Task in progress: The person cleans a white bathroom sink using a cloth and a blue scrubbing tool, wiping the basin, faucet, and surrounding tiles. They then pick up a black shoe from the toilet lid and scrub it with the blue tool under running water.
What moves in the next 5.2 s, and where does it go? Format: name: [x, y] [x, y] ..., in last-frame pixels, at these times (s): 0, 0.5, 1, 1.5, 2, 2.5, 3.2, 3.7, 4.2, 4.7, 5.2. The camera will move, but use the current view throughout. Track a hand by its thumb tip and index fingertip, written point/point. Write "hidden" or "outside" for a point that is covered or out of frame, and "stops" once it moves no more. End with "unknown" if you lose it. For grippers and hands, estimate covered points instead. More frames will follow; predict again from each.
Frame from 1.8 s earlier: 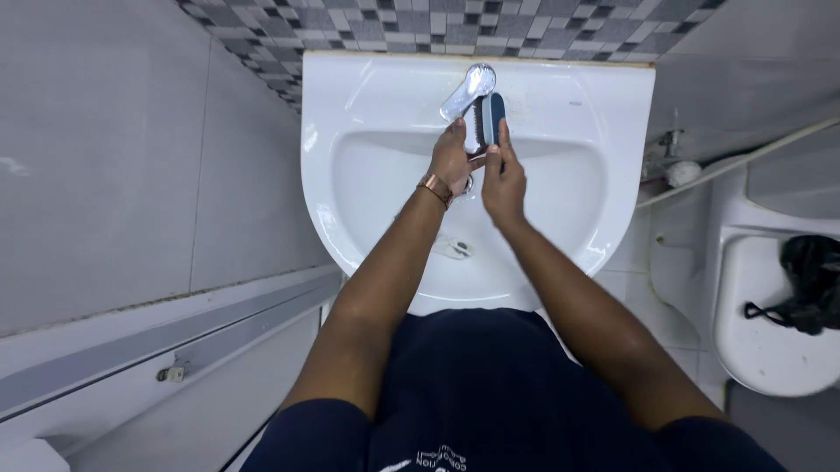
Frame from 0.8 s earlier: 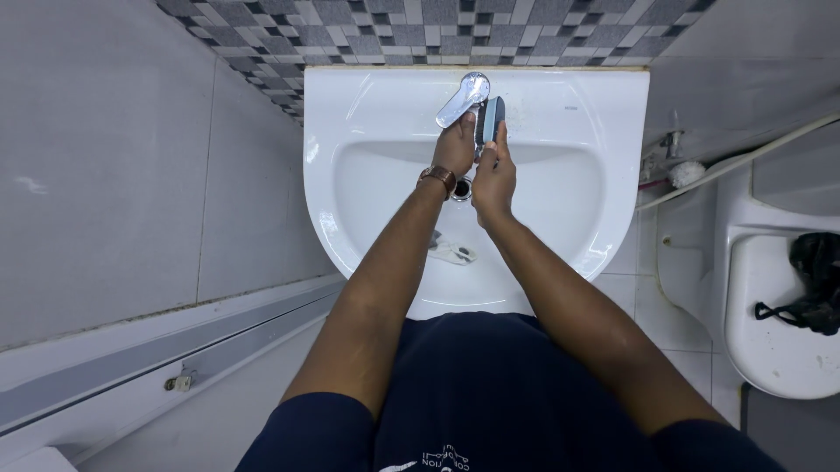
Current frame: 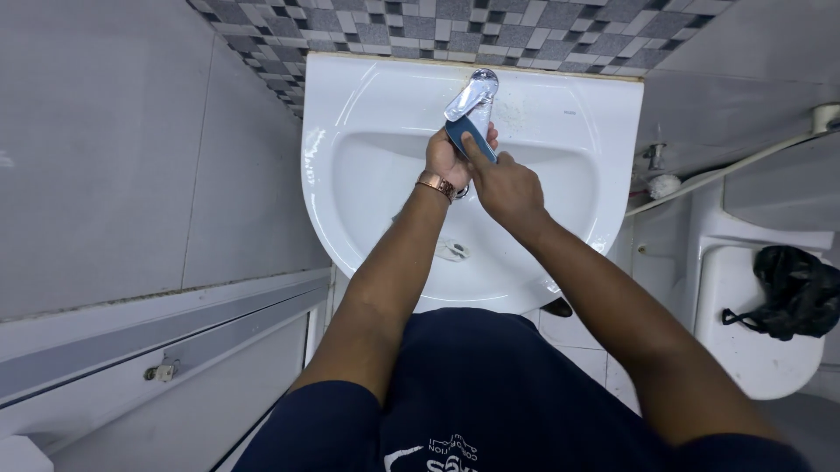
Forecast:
blue scrub brush: [479, 148] [474, 158] [481, 178] [486, 93] [486, 70] [461, 79] [450, 88] [447, 82] [454, 119] [509, 113] [515, 123]
left hand: [456, 121]/[484, 117] [455, 120]/[483, 114] [423, 98]/[453, 99] [474, 108]/[459, 83] [483, 111]/[459, 78] [485, 128]/[451, 85] [499, 131]/[491, 115] [502, 139]/[491, 124] [480, 139]/[473, 127] [476, 117]/[484, 123] [491, 128]/[491, 132]
right hand: [472, 172]/[465, 134] [482, 181]/[462, 151] [483, 199]/[473, 167] [484, 109]/[486, 72] [480, 86]/[480, 51] [460, 102]/[450, 64] [449, 132]/[448, 81] [439, 99]/[448, 77] [462, 135]/[460, 108] [509, 125]/[521, 105] [517, 130]/[524, 117]

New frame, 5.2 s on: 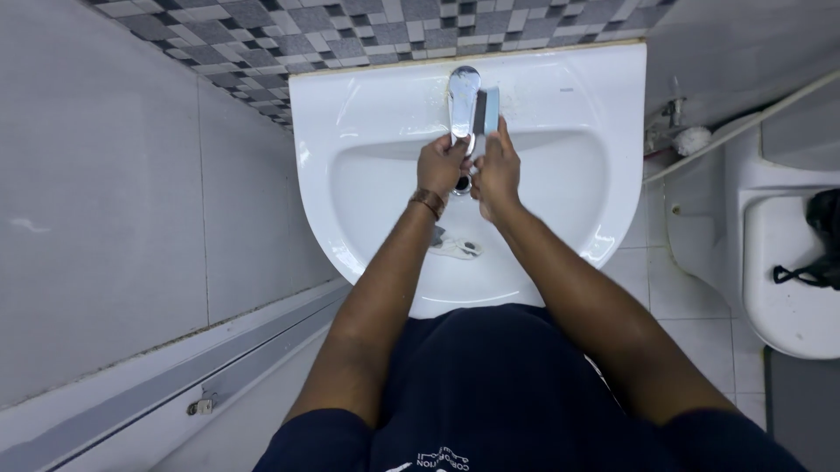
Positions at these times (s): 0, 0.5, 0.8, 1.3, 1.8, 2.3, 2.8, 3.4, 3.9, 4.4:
blue scrub brush: [491, 128] [493, 141] [498, 164] [499, 154] [498, 172] [483, 168] [486, 174] [516, 169] [492, 138] [497, 133]
left hand: [468, 136]/[470, 138] [465, 148]/[474, 144] [458, 151]/[466, 144] [453, 147]/[461, 144] [453, 145]/[457, 140] [425, 126]/[461, 139] [435, 125]/[457, 136] [450, 132]/[463, 135] [485, 102]/[467, 59] [501, 102]/[481, 56]
right hand: [492, 138]/[500, 119] [492, 156]/[507, 130] [494, 179]/[508, 145] [489, 174]/[501, 136] [489, 194]/[494, 154] [483, 196]/[468, 164] [491, 197]/[471, 172] [510, 185]/[521, 147] [488, 149]/[501, 128] [506, 133]/[502, 116]

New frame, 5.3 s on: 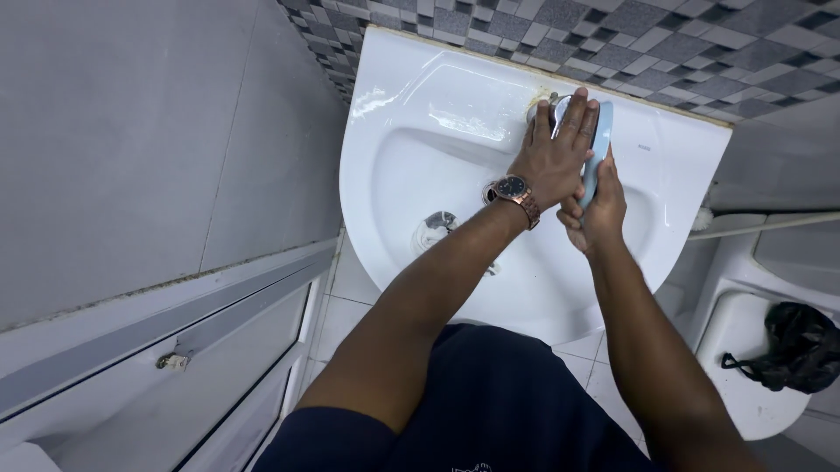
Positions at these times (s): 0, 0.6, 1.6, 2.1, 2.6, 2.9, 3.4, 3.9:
blue scrub brush: [597, 153] [592, 136] [589, 138] [590, 141] [605, 124] [590, 142] [594, 122] [571, 213]
left hand: [595, 154]/[595, 96] [584, 153]/[588, 102] [573, 150]/[599, 110] [575, 149]/[602, 113] [581, 146]/[609, 110] [582, 149]/[608, 111] stops
right hand: [611, 157]/[597, 136] [603, 139]/[596, 115] [599, 149]/[603, 129] [597, 149]/[606, 130] [611, 143]/[618, 121] [598, 152]/[603, 132] [598, 136]/[607, 115] [581, 225]/[585, 201]

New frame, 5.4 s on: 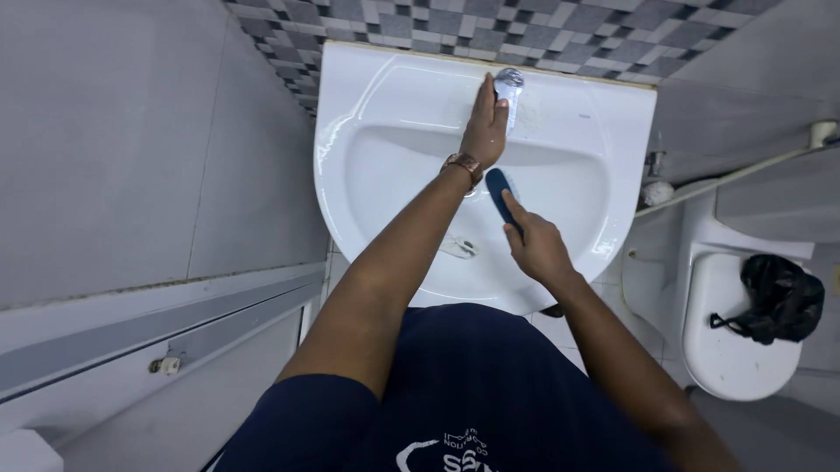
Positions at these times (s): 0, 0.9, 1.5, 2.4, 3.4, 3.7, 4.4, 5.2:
blue scrub brush: [505, 205] [502, 153] [496, 118] [501, 137] [501, 119] [477, 196] [489, 196] [488, 212]
chrome faucet lever: [508, 97] [508, 97] [508, 97] [508, 97] [508, 97] [508, 97] [522, 103] [524, 102]
left hand: [504, 101]/[486, 74] [518, 129]/[484, 108] [505, 100]/[483, 76] [510, 113]/[493, 93] [513, 102]/[490, 75] [472, 159]/[491, 166] [491, 160]/[494, 153] [484, 157]/[494, 159]
right hand: [506, 225]/[506, 187] [513, 222]/[521, 200] [515, 218]/[521, 202] [511, 215]/[515, 199] [518, 215]/[519, 201] [520, 217]/[517, 216] [513, 118]/[544, 84] [489, 180]/[498, 170]

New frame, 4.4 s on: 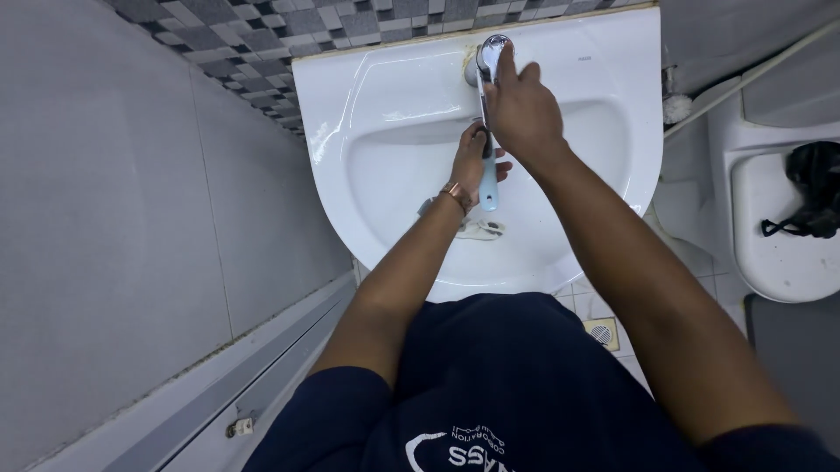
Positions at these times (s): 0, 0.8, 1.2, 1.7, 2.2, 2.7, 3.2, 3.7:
blue scrub brush: [488, 170] [493, 186] [490, 183] [496, 190] [499, 169] [546, 157] [555, 169] [565, 162]
chrome faucet lever: [495, 68] [500, 61] [500, 61] [500, 61] [500, 61] [493, 62] [528, 68] [528, 68]
left hand: [481, 134]/[483, 125] [474, 130]/[485, 129] [476, 129]/[474, 128] [482, 135]/[482, 138] [502, 100]/[485, 71] [519, 113]/[514, 62] [516, 111]/[505, 64] [512, 105]/[497, 57]
right hand: [489, 87]/[512, 40] [485, 153]/[493, 140] [479, 145]/[483, 153] [493, 153]/[489, 149] [495, 137]/[482, 130] [540, 181]/[530, 151] [542, 181]/[536, 160] [548, 181]/[550, 149]

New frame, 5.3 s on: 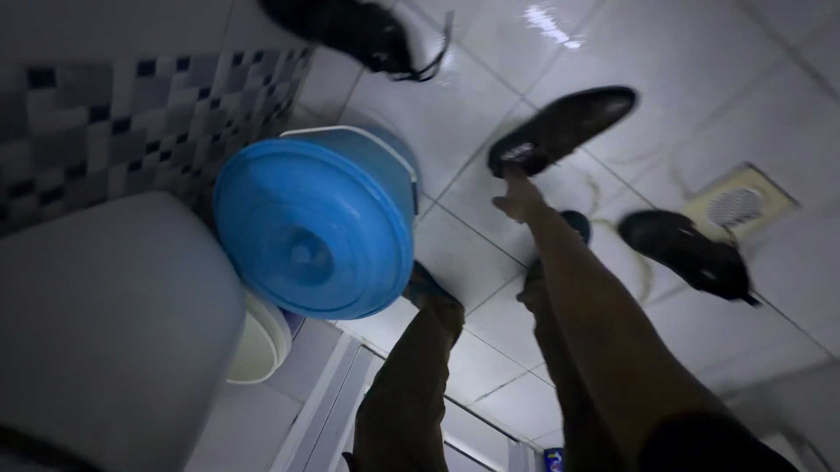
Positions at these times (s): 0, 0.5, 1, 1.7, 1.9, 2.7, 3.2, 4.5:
blue scrub brush: hidden [551, 269] [496, 448] outside outside [111, 402] hidden outside
white and grey cloth: [142, 386] [142, 386] [142, 386] [180, 410] [47, 405] outside stops
dark leather dress shoe: [562, 130] [519, 191] [431, 382] outside outside [99, 362] [101, 380] [11, 459]
right hand: [495, 191]/[505, 168] [504, 216]/[511, 205] [450, 450]/[478, 421] outside outside [144, 400]/[148, 386] [161, 438]/[140, 408] outside

